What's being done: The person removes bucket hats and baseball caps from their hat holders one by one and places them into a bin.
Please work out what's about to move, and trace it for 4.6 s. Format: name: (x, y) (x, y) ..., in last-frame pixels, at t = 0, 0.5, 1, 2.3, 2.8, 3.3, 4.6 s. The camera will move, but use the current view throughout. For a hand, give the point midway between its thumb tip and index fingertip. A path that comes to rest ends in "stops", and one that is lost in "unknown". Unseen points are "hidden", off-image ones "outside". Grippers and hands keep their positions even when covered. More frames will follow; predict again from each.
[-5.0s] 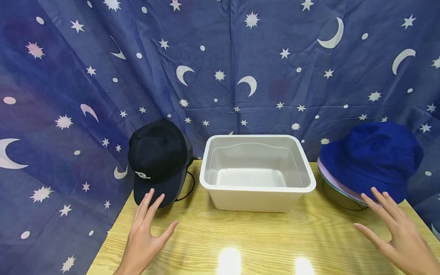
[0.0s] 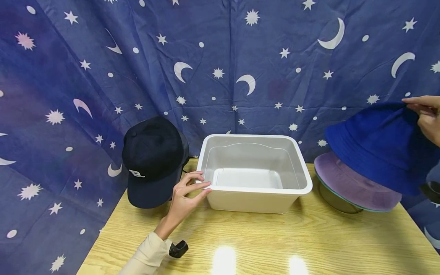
dark blue bucket hat: (384, 147) (385, 134) hidden (303, 138) (285, 141) (274, 144) (260, 152)
right hand: (415, 103) (415, 83) unknown

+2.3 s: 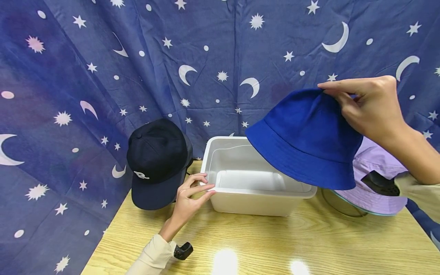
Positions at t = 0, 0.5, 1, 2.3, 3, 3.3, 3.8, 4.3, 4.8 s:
dark blue bucket hat: (309, 140) (291, 143) (280, 146) (265, 154) (263, 157) (261, 158) (258, 163) stops
right hand: (324, 88) (305, 94) (291, 100) (269, 116) (266, 123) (265, 123) (260, 129) (261, 132) (257, 134)

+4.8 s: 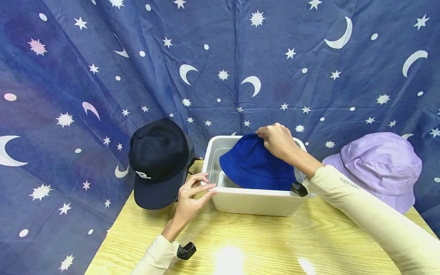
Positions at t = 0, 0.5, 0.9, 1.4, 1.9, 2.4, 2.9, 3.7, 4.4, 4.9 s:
dark blue bucket hat: (257, 165) (254, 168) (252, 170) (250, 175) stops
right hand: (259, 133) (255, 140) (255, 147) (253, 156) (252, 164) (259, 157) (279, 148) (299, 142) (317, 142) (331, 143)

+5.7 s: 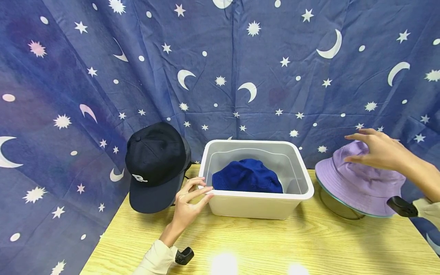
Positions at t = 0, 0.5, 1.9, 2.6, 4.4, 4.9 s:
lavender bucket hat: (362, 177) (362, 177) (369, 175) (369, 174) (371, 152) (374, 144)
right hand: (343, 149) (357, 150) (380, 145) (378, 145) (398, 117) (399, 103)

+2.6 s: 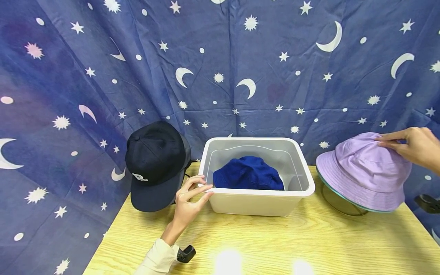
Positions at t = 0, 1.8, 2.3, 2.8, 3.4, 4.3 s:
lavender bucket hat: (366, 171) (376, 152) (379, 144) (379, 134) (373, 129) (345, 133)
right hand: (381, 141) (400, 111) (402, 97) (404, 83) (398, 72) (366, 80)

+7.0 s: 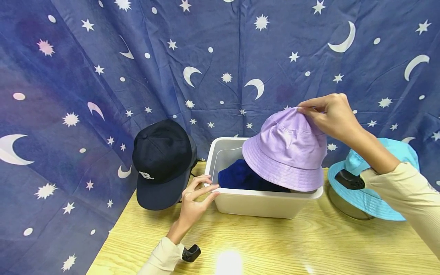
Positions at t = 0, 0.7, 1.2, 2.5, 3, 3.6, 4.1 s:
lavender bucket hat: (288, 150) (281, 152) (270, 155) (263, 159) (261, 165) (261, 167) (259, 169)
right hand: (299, 108) (289, 111) (279, 114) (266, 125) (262, 132) (265, 141) (261, 163)

